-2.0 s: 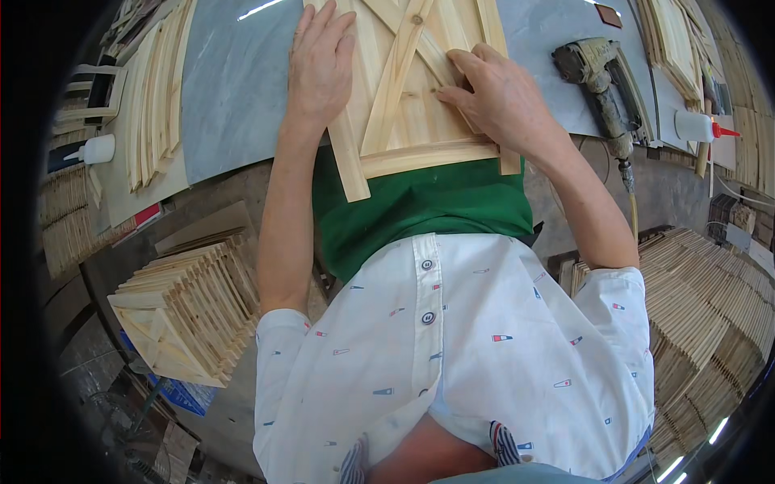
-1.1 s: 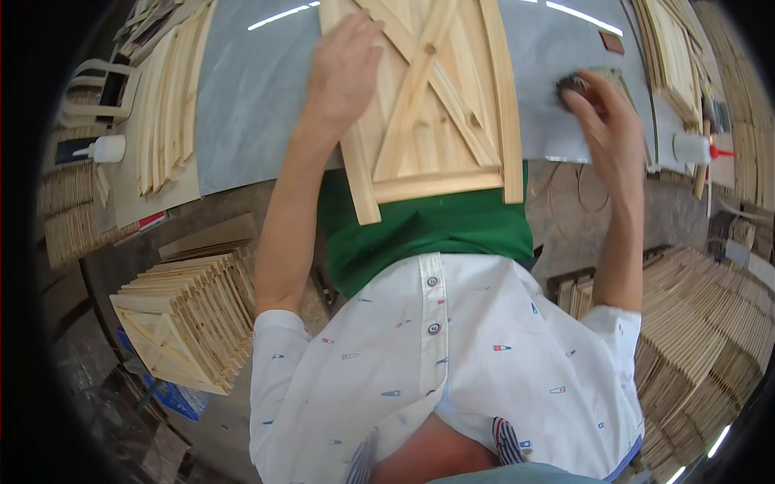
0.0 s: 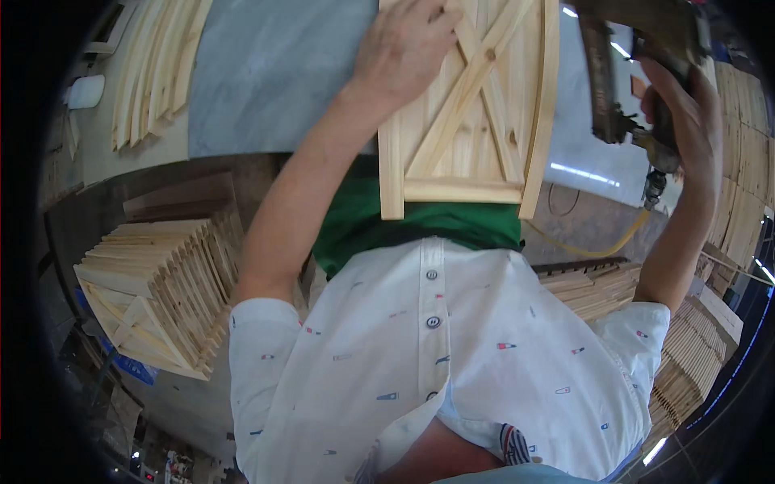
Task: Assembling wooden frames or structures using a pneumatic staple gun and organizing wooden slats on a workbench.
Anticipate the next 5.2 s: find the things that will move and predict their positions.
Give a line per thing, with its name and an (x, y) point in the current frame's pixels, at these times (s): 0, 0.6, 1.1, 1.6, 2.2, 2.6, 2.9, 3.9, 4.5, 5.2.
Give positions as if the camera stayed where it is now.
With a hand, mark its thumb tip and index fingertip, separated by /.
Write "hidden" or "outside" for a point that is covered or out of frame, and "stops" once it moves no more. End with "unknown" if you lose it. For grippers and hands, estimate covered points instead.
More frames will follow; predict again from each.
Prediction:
pneumatic staple gun: (642, 67) outside (556, 33) (564, 82) (617, 188) (607, 202) (603, 209) (595, 165) (626, 89) (593, 85)
left hand: (448, 37)/(454, 14) (449, 44)/(456, 19) (449, 39)/(455, 16) (450, 36)/(456, 13) (483, 135)/(503, 121) (486, 136)/(504, 118) (485, 134)/(507, 119) (470, 133)/(487, 122) (440, 147)/(451, 103) (442, 146)/(450, 102)
right hand: (645, 64)/(646, 75) outside (551, 17)/(560, 25) (547, 62)/(558, 69) (607, 185)/(608, 186) (591, 210)/(597, 209) (586, 217)/(592, 215) (575, 151)/(582, 150) (612, 61)/(611, 66) (580, 49)/(581, 60)

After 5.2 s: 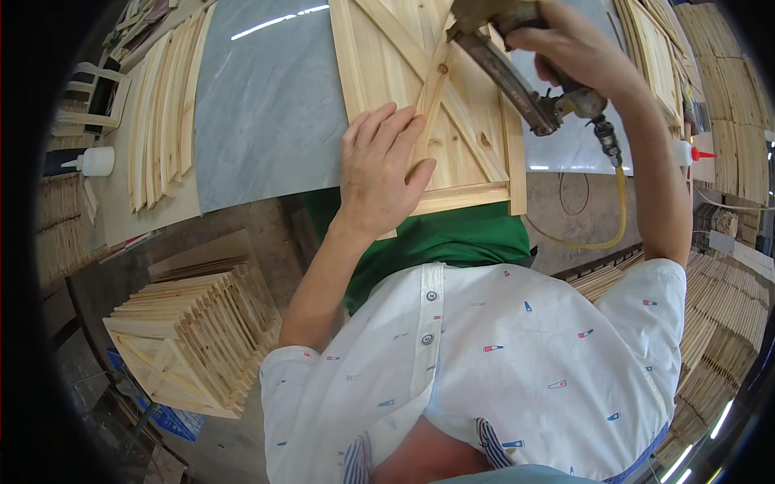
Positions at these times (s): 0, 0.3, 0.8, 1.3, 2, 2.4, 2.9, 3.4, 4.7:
wooden panel with X brace: (432, 87) (432, 87) (432, 87) (432, 87) (433, 80) (272, 130) (161, 372) stops
pneumatic staple gun: (527, 54) (517, 104) (578, 125) (581, 111) (573, 125) (573, 125) (573, 125) (573, 125) (573, 112)
left hand: (424, 163)/(420, 120) (397, 133)/(398, 93) (358, 195)/(360, 183) outside (371, 131)/(339, 103) (264, 238)/(227, 228) (190, 403)/(185, 399) (198, 425)/(190, 430) (527, 143)/(515, 81)
right hand: (517, 31)/(524, 42) (518, 102)/(527, 96) (578, 135)/(583, 126) (566, 126)/(579, 98) (504, 142)/(518, 118) (416, 120)/(409, 76) (142, 320)/(138, 299) (170, 302)/(161, 271) (583, 108)/(569, 111)

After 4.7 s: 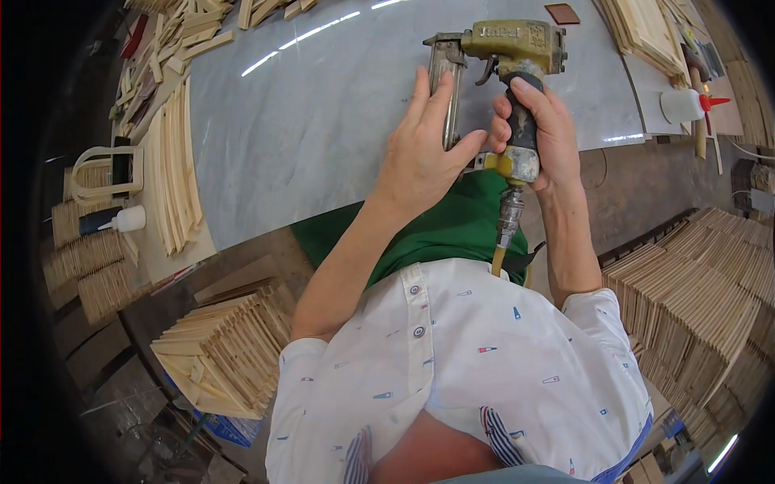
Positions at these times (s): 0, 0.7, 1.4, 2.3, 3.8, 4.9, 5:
pneumatic staple gun: (499, 91) (509, 91) (501, 99) (505, 111) (602, 80) (588, 71) (588, 71)
left hand: (474, 136)/(442, 76) (474, 134)/(455, 96) (457, 133)/(458, 120) (460, 129)/(459, 118) (278, 188)/(268, 177) (195, 187)/(182, 190) (196, 188)/(181, 189)
right hand: (518, 81)/(510, 88) (533, 86)/(524, 90) (504, 103)/(501, 113) (523, 110)/(512, 139) (618, 92)/(623, 85) (430, 83)/(422, 78) (431, 82)/(424, 77)

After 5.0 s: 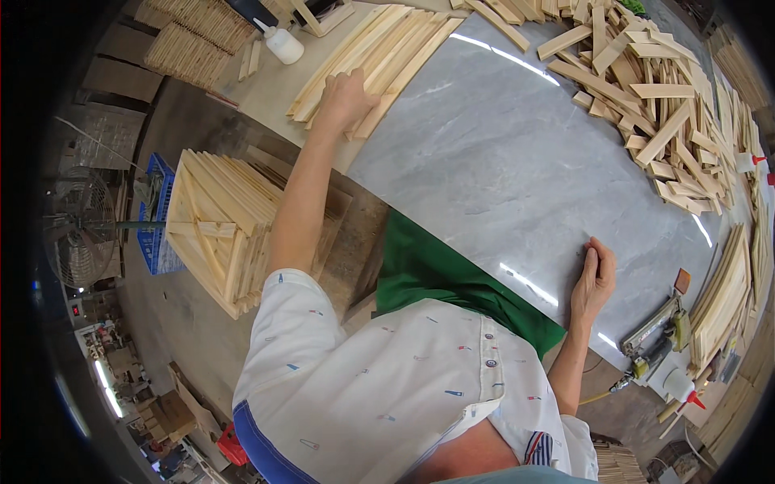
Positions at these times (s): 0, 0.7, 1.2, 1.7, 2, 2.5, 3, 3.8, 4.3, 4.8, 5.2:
long pale wooden slat: (407, 73) (407, 73) (407, 73) (425, 76) (446, 126) (446, 126) (447, 130) (462, 140) stops
long knotty wooden slat: hidden hidden hidden (431, 90) (449, 135) (451, 137) (447, 147) (447, 147) (447, 147) (440, 140) (435, 137)
long pale wooden slat: hidden hidden hidden (405, 72) (426, 102) (428, 102) (422, 97) (459, 104) (423, 105) (417, 118) (417, 118)
long pale wooden slat: hidden hidden hidden (398, 69) (417, 95) (419, 93) (414, 87) (448, 98) (419, 92) (400, 90) (401, 94)
left hand: (371, 99)/(356, 81) (366, 95)/(350, 67) (363, 91)/(351, 70) (386, 116)/(377, 87) (404, 138)/(400, 123) (406, 132)/(399, 126) (409, 131)/(402, 120) (439, 138)/(424, 124) (411, 130)/(396, 115) (398, 121)/(389, 104) (383, 117)/(383, 105)
right hand: (593, 250)/(591, 241) (592, 249)/(590, 241) (592, 247)/(590, 238) (584, 237)/(583, 229) (517, 202)/(517, 194) (500, 187)/(500, 179) (437, 118)/(459, 109) (483, 129)/(489, 112) (477, 125)/(485, 110) (458, 112)/(469, 104) (452, 115)/(459, 100)

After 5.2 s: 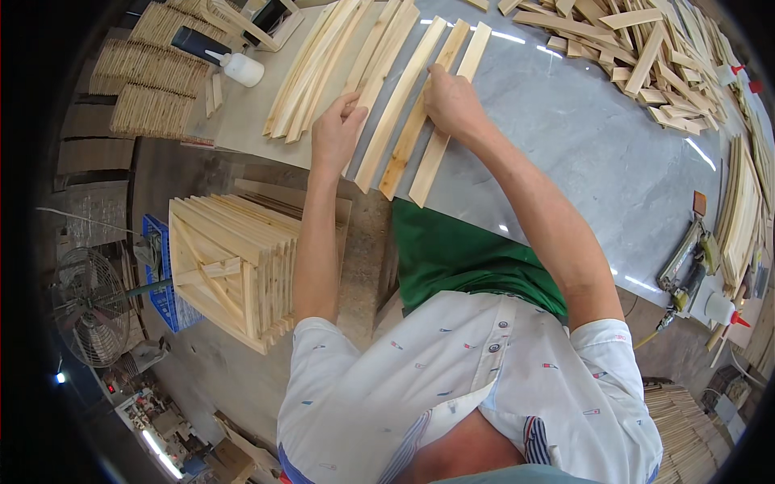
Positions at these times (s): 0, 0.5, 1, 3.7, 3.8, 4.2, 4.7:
long pale wooden slat: (447, 115) (449, 111) (462, 110) (460, 112) (460, 112) (460, 112) (465, 109)
long knotty wooden slat: (421, 109) (446, 110) (446, 110) (446, 110) (446, 110) (446, 110) (467, 102)
long pale wooden slat: (396, 103) (405, 99) (427, 106) (427, 106) (427, 106) (427, 106) (430, 98)
long pale wooden slat: (373, 82) (392, 87) (416, 96) (416, 96) (416, 96) (416, 96) (420, 88)
pair of long wooden slats: (361, 67) (361, 67) (361, 67) (387, 81) (388, 82) (400, 77) (400, 78)
left hand: (361, 110)/(357, 99) (381, 117)/(379, 100) (393, 110)/(385, 90) (375, 114)/(358, 98) (385, 115)/(368, 98) (389, 117)/(380, 95) (380, 123)/(377, 104)
right hand: (431, 90)/(432, 74) (446, 155)/(452, 119) (467, 157)/(469, 123) (494, 155)/(493, 142) (494, 155)/(493, 142) (488, 157)/(488, 133) (454, 165)/(460, 128)

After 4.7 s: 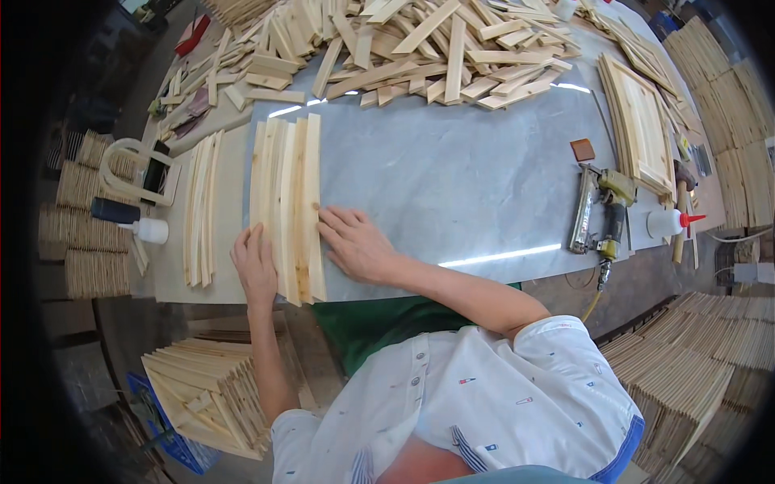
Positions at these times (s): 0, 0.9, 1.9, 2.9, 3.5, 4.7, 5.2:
short angle-cut wooden slat: hidden hidden hidden hidden (419, 170) (351, 179) (351, 179)
short angle-cut wooden slat: hidden hidden hidden (419, 210) (419, 210) (393, 199) (367, 200)
short angle-cut wooden slat: hidden hidden (513, 78) (413, 170) (441, 180) (441, 180) (402, 163)
left hand: (264, 244)/(257, 227) (497, 92)/(497, 52) (509, 91)/(519, 60) (397, 187)/(380, 155) (426, 177)/(425, 147) (359, 178)/(340, 161) (378, 188)/(360, 160)
right hand: (331, 254)/(319, 222) (453, 245)/(452, 231) (460, 239)/(457, 231) (435, 187)/(447, 164) (460, 184)/(461, 161) (402, 179)/(406, 164) (402, 173)/(408, 160)

